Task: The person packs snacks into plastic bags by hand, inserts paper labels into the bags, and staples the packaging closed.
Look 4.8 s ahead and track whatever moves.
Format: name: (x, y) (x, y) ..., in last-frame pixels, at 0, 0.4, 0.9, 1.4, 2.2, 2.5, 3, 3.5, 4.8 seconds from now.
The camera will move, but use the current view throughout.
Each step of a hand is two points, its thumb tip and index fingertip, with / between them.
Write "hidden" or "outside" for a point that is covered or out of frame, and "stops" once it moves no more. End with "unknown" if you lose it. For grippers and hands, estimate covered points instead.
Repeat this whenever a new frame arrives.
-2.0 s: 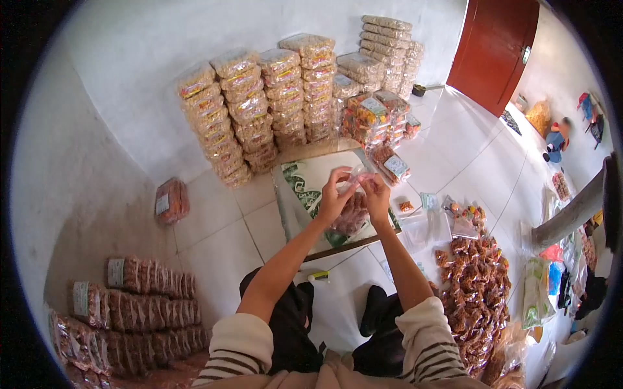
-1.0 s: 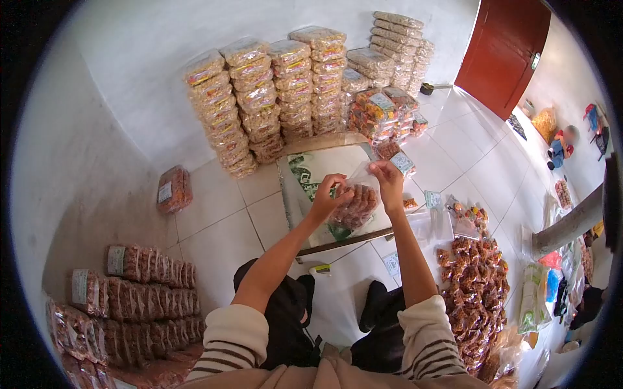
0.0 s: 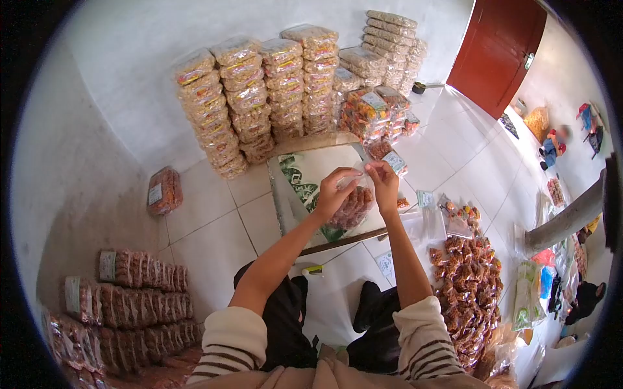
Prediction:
left hand: (357, 182)/(357, 173) (359, 171)/(357, 167) (361, 170)/(359, 165) (362, 171)/(354, 167) (359, 168)/(351, 162) (346, 178)/(344, 178) (345, 176)/(342, 180) (352, 185)/(345, 173) (358, 164)/(351, 165)
right hand: (366, 166)/(368, 166) (373, 186)/(382, 177) (371, 175)/(372, 169) (367, 166)/(366, 164) (366, 167)/(365, 165) (366, 165)/(364, 165) (368, 159)/(367, 165) (372, 159)/(372, 161) (369, 177)/(368, 180)

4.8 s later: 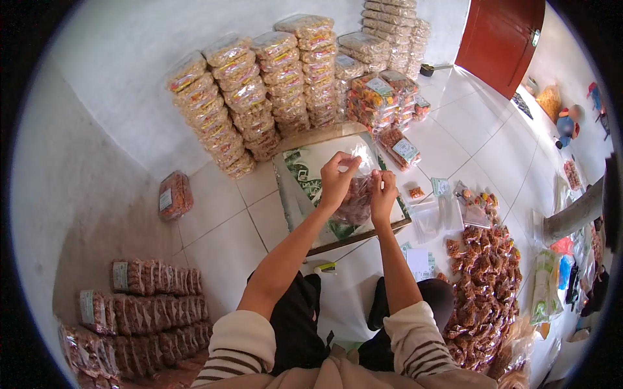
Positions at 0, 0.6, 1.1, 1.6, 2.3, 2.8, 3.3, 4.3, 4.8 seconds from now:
clear plastic bag of brown snack packets with label: (356, 198) (353, 199) (357, 197) (353, 198) (353, 203) (349, 205) (347, 210) (348, 205) (346, 204)
left hand: (360, 159)/(353, 161) (359, 162)/(348, 165) (350, 159)/(344, 168) (355, 155)/(349, 161) (344, 157)/(337, 166) (339, 158)/(330, 168) (346, 158)/(336, 165) (349, 174)/(347, 173) (346, 172)/(345, 170)
right hand: (374, 172)/(373, 175) (370, 165)/(367, 175) (373, 166)/(371, 173) (374, 168)/(372, 176) (357, 167)/(360, 171) (351, 191)/(354, 178) (347, 192)/(352, 186) (363, 182)/(366, 183) (362, 180)/(364, 175)

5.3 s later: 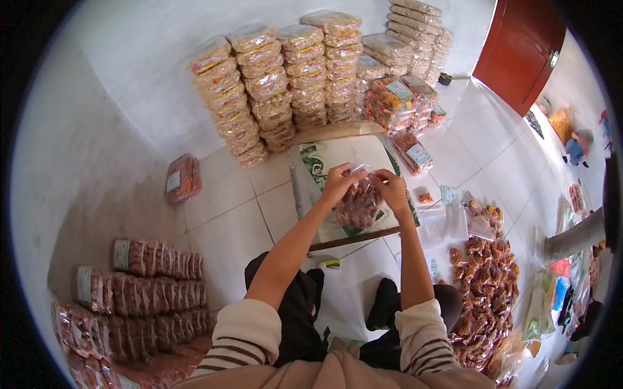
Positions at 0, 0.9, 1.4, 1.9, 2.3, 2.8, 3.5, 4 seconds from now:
clear plastic bag of brown snack packets with label: (359, 201) (358, 204) (359, 198) (359, 198) (366, 196) (373, 197) (368, 199) (368, 197)
left hand: (363, 172)/(362, 170) (365, 173)/(364, 173) (367, 174)/(364, 172) (363, 168)/(356, 172) (358, 192)/(345, 172) (378, 192)/(364, 167) (370, 182)/(354, 152) (367, 177)/(354, 152)
right hand: (372, 176)/(373, 171) (371, 184)/(375, 179) (372, 181)/(375, 177) (372, 179)/(375, 177) (374, 177)/(375, 175) (377, 178)/(375, 178) (375, 174)/(372, 173) (389, 167)/(392, 163)

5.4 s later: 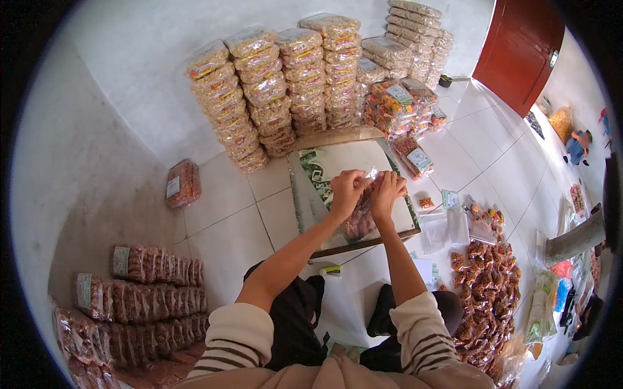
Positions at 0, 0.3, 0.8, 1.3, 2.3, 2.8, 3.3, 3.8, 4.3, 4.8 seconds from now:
left hand: (369, 180)/(364, 173) (365, 181)/(358, 174) (372, 188)/(365, 186) (362, 171)/(357, 176) (365, 183)/(360, 184) (365, 178)/(363, 178) (363, 183)/(357, 184) (366, 186)/(358, 192) (367, 201)/(368, 191) (357, 205)/(362, 195)
right hand: (379, 175)/(381, 175) (379, 173)/(380, 174) (381, 180)/(381, 182) (378, 175)/(382, 169) (373, 188)/(372, 183) (375, 181)/(373, 177) (371, 183)/(373, 185) (373, 206)/(372, 191) (378, 207)/(373, 195) (381, 210)/(375, 196)

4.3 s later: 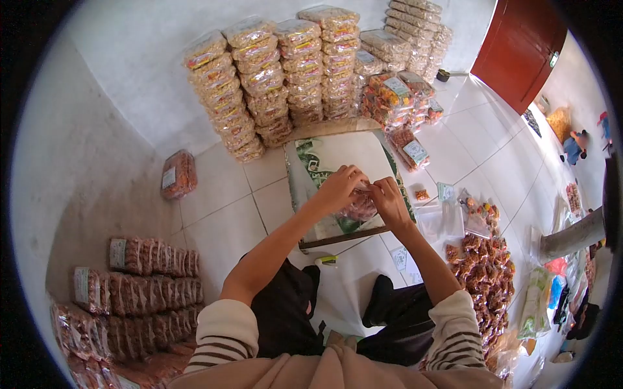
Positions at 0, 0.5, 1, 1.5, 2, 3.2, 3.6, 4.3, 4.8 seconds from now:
clear plastic bag of brown snack packets with label: (359, 204) (359, 204) (358, 203) (360, 211) (367, 201) (371, 196) (372, 195) (370, 194) (363, 206)
left hand: (363, 191)/(364, 181) (353, 195)/(359, 185) (361, 193)/(357, 186) (364, 179)/(360, 176) (362, 192)/(357, 190) (365, 192)/(372, 182) (366, 188)/(371, 179) (368, 185)/(370, 179) (363, 209)/(358, 198)
right hand: (374, 197)/(370, 185) (377, 200)/(371, 186) (378, 197)/(374, 190) (377, 183)/(378, 182) (379, 193)/(384, 190) (387, 195)/(381, 181) (385, 193)/(379, 181) (382, 185)/(382, 182) (374, 207)/(375, 205)

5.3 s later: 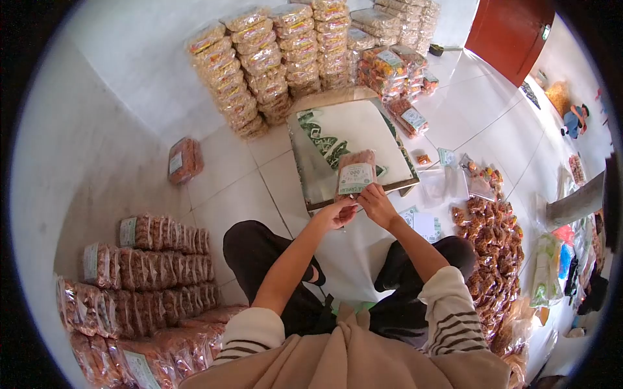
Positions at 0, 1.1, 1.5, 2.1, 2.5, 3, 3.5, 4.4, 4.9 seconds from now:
clear plastic bag of brown snack packets with label: (356, 174) (343, 168) (344, 168) (349, 168) (356, 171) stops
yellow-green stapler: (335, 223) (335, 223) (347, 224) (358, 217) (355, 208) (354, 204) (357, 204) (355, 208) (360, 232)
left hand: (354, 201)/(352, 203) (336, 186)/(335, 187) (338, 190)/(336, 189) (348, 191)/(346, 191) (352, 194)/(351, 194) (351, 194)/(351, 194) (357, 188)/(355, 190) (359, 189)/(357, 196) (361, 227)/(361, 230)
right hand: (363, 203)/(362, 202) (335, 232)/(332, 221) (347, 239)/(348, 225) (358, 209)/(360, 207) (363, 195)/(354, 201) (358, 190)/(353, 197) (361, 190)/(356, 196) (362, 195)/(358, 197) (363, 230)/(360, 231)

